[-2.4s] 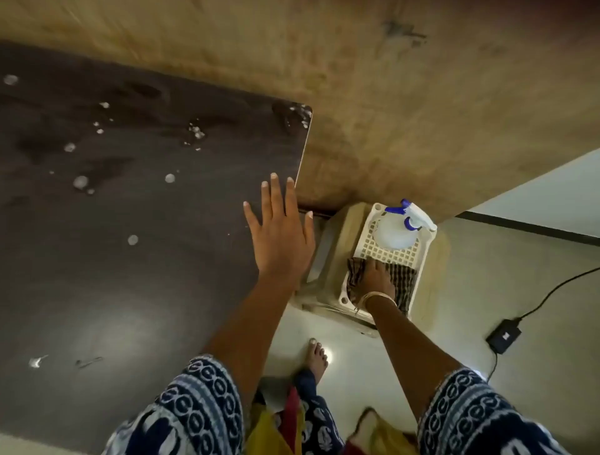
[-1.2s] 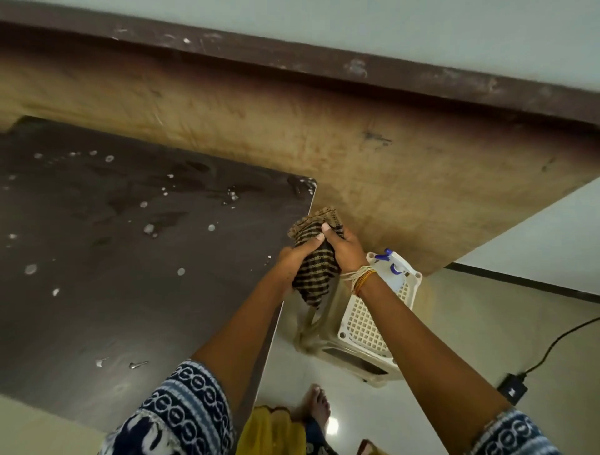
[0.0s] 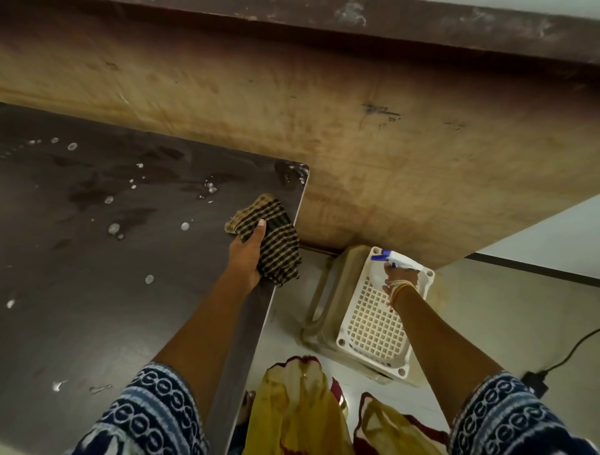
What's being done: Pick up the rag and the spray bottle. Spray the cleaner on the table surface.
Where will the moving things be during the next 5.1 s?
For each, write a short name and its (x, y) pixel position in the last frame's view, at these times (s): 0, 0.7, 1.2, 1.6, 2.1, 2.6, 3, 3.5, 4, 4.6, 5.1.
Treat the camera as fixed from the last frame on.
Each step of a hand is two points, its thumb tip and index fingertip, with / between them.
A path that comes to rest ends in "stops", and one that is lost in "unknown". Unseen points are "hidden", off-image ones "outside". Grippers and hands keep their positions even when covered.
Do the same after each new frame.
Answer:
brown and black checked rag: (270, 239) (154, 254) (7, 323) outside outside outside outside outside outside (21, 222) (1, 241)
white spray bottle with blue trigger: (390, 268) (217, 271) (56, 360) (52, 359) (55, 320) (51, 303) (45, 296) (54, 286) (75, 263) (154, 210) (137, 205)
left hand: (266, 223)/(265, 229) (125, 231)/(142, 232) outside/(27, 293) outside/(8, 292) outside/(9, 241) outside outside outside outside/(0, 211) (6, 199)/(36, 214) outside/(15, 222)
right hand: (387, 267)/(390, 268) (164, 247)/(193, 251) outside/(12, 316) outside/(6, 315) outside outside outside outside (7, 234)/(1, 226) (96, 192)/(114, 179) (52, 211)/(70, 223)

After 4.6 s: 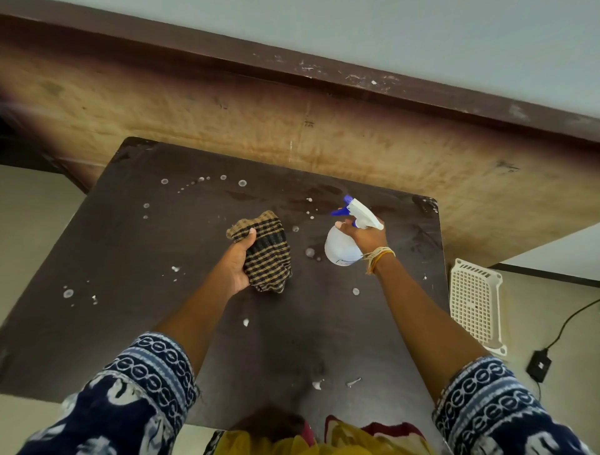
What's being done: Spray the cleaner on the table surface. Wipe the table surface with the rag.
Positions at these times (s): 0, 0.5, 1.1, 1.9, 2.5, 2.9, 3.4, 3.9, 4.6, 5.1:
brown and black checked rag: (265, 250) (263, 266) (221, 282) (179, 214) (178, 184) (219, 178) (192, 162) (154, 161) (114, 200) (194, 194)
left hand: (260, 231)/(270, 243) (262, 246)/(266, 250) (211, 259)/(211, 261) (109, 214)/(115, 207) (119, 208)/(109, 191) (117, 207)/(107, 190) (119, 208)/(109, 191) (116, 208)/(107, 191) (73, 238)/(59, 225) (75, 242)/(65, 231)
right hand: (338, 224)/(347, 214) (316, 240)/(321, 249) (222, 260)/(222, 253) (146, 230)/(155, 214) (159, 192)/(161, 175) (187, 176)/(194, 160) (168, 166)/(171, 151) (141, 167)/(139, 153) (92, 226)/(82, 211) (157, 201)/(164, 182)

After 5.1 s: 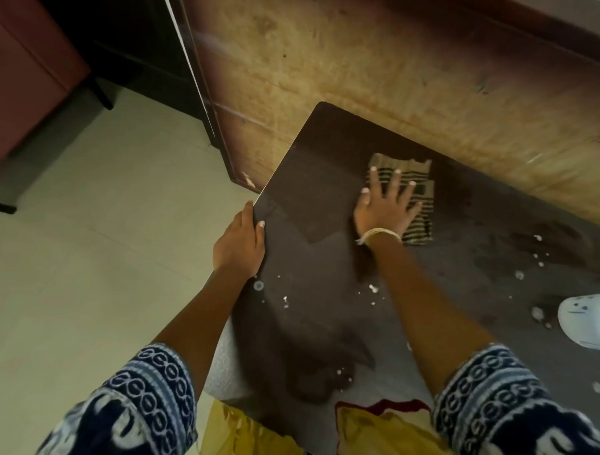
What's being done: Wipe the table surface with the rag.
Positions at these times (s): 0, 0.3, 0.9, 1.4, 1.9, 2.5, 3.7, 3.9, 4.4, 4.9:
brown and black checked rag: (403, 197) (314, 201) (330, 201) (447, 172) (295, 207) (343, 231) (450, 228) (401, 230) (338, 221) (269, 258)
left hand: (262, 222)/(248, 203) (254, 226)/(248, 211) (254, 227)/(244, 211) (253, 226)/(243, 211) (254, 226)/(246, 216) (252, 228)/(246, 213) (251, 226)/(244, 212) (251, 228)/(247, 218) (230, 237)/(234, 257) (227, 244)/(229, 260)
right hand: (354, 194)/(364, 171) (289, 223)/(281, 199) (302, 221)/(297, 194) (415, 175)/(418, 153) (277, 241)/(262, 218) (316, 253)/(313, 224) (433, 229)/(444, 205) (378, 237)/(385, 210) (324, 232)/(323, 205) (256, 286)/(244, 261)

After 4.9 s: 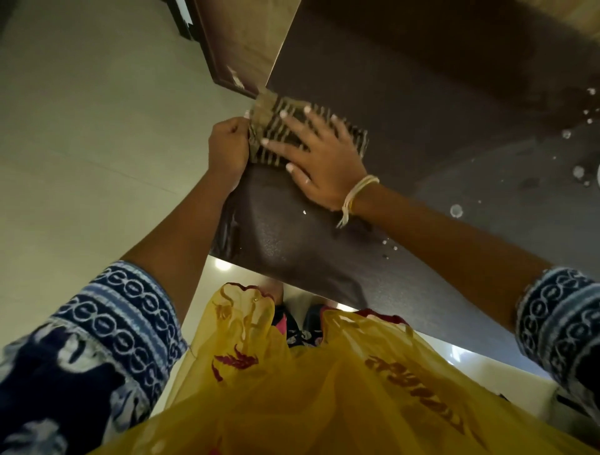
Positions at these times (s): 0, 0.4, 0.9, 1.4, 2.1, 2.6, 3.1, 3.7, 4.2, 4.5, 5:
brown and black checked rag: (302, 131) (328, 64) (457, 130) (287, 182) (303, 191) (457, 215) (273, 202) (292, 134) (342, 212) (464, 283) (436, 277)
left hand: (246, 124)/(252, 141) (250, 117)/(250, 144) (251, 113)/(253, 132) (244, 135)/(248, 128) (232, 171)/(233, 159) (230, 177)/(229, 166) (227, 182)/(233, 173) (227, 181)/(230, 169) (244, 197)/(246, 168) (299, 231)/(304, 199) (322, 227)/(330, 197)
right hand: (291, 165)/(271, 138) (306, 94)/(300, 57) (428, 143)/(441, 113) (262, 220)/(253, 186) (276, 226)/(272, 191) (423, 210)/(444, 188) (248, 216)/(255, 184) (262, 149)/(266, 118) (309, 226)/(321, 194) (428, 270)/(453, 252) (401, 282)/(418, 255)

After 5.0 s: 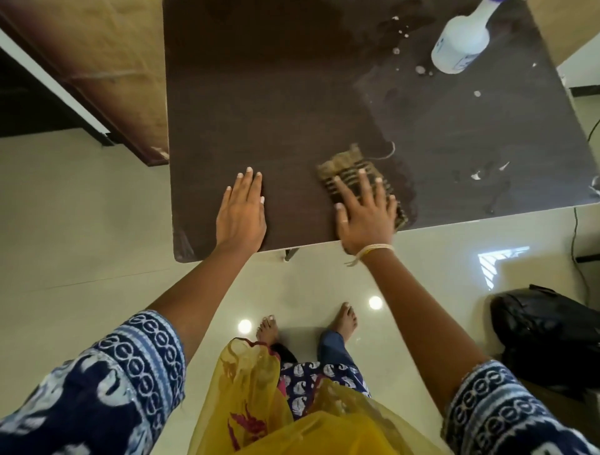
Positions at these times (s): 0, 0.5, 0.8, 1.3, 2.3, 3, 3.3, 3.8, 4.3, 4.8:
brown and black checked rag: (361, 188) (367, 160) (412, 115) (434, 110) (375, 57) (383, 17) (417, 13) (379, 5) (302, 15) (411, 14)
left hand: (258, 198)/(253, 175) (301, 175)/(290, 153) (332, 150)/(320, 128) (345, 141)/(329, 120) (343, 141)/(327, 118) (347, 84)/(326, 68) (342, 79)/(322, 61) stops
right hand: (340, 207)/(341, 181) (338, 172)/(341, 148) (395, 133)/(394, 110) (397, 114)/(405, 93) (371, 74)/(364, 53) (371, 33)/(367, 14) (382, 18)/(391, 1) (361, 11)/outside (301, 39)/(287, 26) (383, 9)/outside

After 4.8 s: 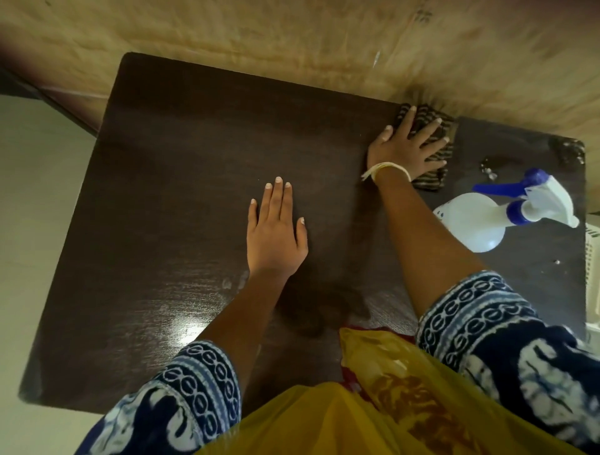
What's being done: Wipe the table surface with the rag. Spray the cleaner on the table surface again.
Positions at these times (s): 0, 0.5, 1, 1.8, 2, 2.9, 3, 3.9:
brown and black checked rag: (424, 146) (335, 201) (403, 253) (388, 242) (381, 245) (372, 238) (373, 238) (371, 232)
white spray bottle with blue trigger: (492, 218) (492, 218) (492, 218) (486, 234) (487, 278) (472, 294) (473, 287) (472, 285)
left hand: (297, 218)/(282, 186) (298, 216)/(286, 187) (405, 218)/(401, 220) (404, 230)/(386, 223) (392, 232)/(385, 226) (373, 228)/(372, 222) (373, 228)/(374, 222) (372, 223)/(369, 215)
right hand: (389, 131)/(413, 116) (346, 199)/(338, 194) (432, 232)/(405, 231) (488, 217)/(482, 202) (469, 242)/(463, 247) (432, 265)/(424, 240) (434, 261)/(427, 227) (432, 260)/(426, 221)

